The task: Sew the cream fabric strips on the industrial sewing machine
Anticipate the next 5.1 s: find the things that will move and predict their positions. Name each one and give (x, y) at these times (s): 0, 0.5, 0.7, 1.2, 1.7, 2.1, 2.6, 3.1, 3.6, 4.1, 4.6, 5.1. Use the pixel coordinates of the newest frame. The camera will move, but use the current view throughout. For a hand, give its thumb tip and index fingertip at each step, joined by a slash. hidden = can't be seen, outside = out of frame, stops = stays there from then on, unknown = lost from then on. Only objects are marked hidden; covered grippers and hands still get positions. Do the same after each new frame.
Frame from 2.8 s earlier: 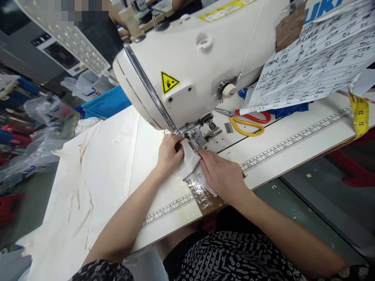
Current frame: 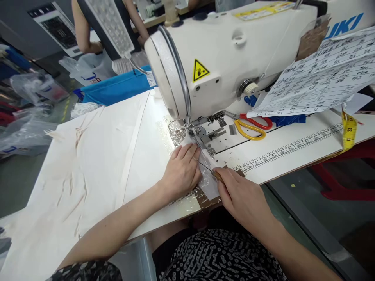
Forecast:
cream fabric piece: (206, 172) (200, 165) (196, 163) (193, 152) (183, 140) (180, 138) (177, 133) (174, 130) (174, 128) (171, 123) stops
wooden-handled awl: (216, 174) (208, 165) (209, 164) (223, 173) (240, 172) (240, 172) (230, 168) (208, 168) (204, 165) (201, 161) (198, 157) (199, 164)
left hand: (199, 164)/(202, 150) (194, 156)/(196, 143) (189, 152)/(194, 141) (198, 160)/(199, 148) (200, 163)/(201, 149) (202, 164)/(201, 150) (199, 161)/(199, 146) (195, 154)/(196, 142) (194, 153)/(196, 141) (189, 148)/(191, 138) (159, 157)/(161, 151) (151, 142)/(155, 136)
right hand: (223, 178)/(215, 173) (214, 170)/(208, 166) (212, 170)/(207, 166) (224, 175)/(217, 173) (239, 175)/(235, 173) (238, 175)/(234, 173) (228, 175)/(223, 159) (202, 166)/(198, 161) (202, 163)/(199, 157) (199, 163)/(197, 156) (201, 164)/(195, 152) (199, 169)/(197, 160)

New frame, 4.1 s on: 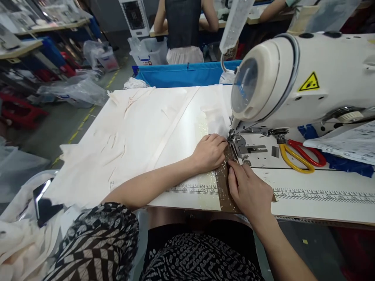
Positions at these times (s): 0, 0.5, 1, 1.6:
wooden-handled awl: (235, 167) (233, 162) (230, 169) (222, 174)
left hand: (222, 151)/(227, 143) (190, 147)/(192, 143) (190, 131)/(193, 128) (203, 92)/(207, 94)
right hand: (232, 168)/(229, 161) (234, 170)/(232, 156) (229, 174)/(228, 165) (229, 175)/(220, 171)

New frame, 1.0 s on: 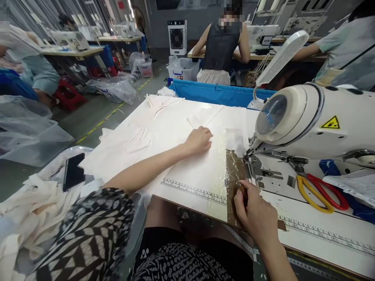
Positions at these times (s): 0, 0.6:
left hand: (209, 141)/(212, 139) (228, 110)/(231, 113)
right hand: (240, 190)/(239, 181) (241, 189)/(232, 184)

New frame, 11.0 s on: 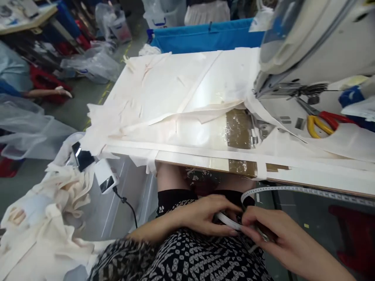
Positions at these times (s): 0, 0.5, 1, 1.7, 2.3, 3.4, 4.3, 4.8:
wooden-handled awl: (264, 231) (259, 212) (255, 194) (208, 148) (207, 147) (205, 150) (237, 152) (234, 153)
yellow and white measuring tape: (249, 195) (235, 196) (220, 197) (185, 149) (184, 149) (181, 149) (210, 154) (214, 153)
left hand: (241, 238)/(241, 220) (187, 184)/(195, 182) (197, 194)/(196, 199) (167, 158)/(170, 146) (168, 158)/(171, 146) (167, 154)/(169, 138) (195, 163)/(202, 150) (202, 162)/(210, 147)

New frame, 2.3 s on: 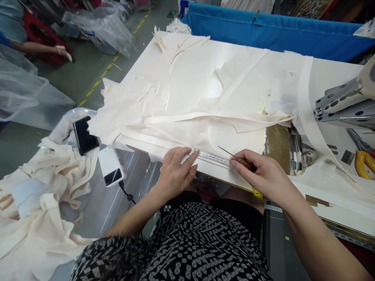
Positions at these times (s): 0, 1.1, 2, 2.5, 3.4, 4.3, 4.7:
wooden-handled awl: (243, 162) (235, 162) (273, 173) (268, 173) (321, 190) (340, 196) (340, 196)
yellow and white measuring tape: (215, 158) (212, 157) (242, 169) (249, 170) (271, 179) (285, 183) (286, 183)
left hand: (193, 164)/(201, 152) (197, 162)/(207, 145) (222, 176)/(235, 164) (238, 180)/(254, 166) (258, 191)/(269, 178) (253, 190)/(276, 178) (254, 190)/(276, 178)
right hand: (233, 161)/(231, 165) (231, 161)/(231, 163) (268, 173)/(267, 174) (265, 171)/(262, 172) (310, 189)/(305, 188) (328, 194)/(322, 193) (328, 194)/(322, 193)

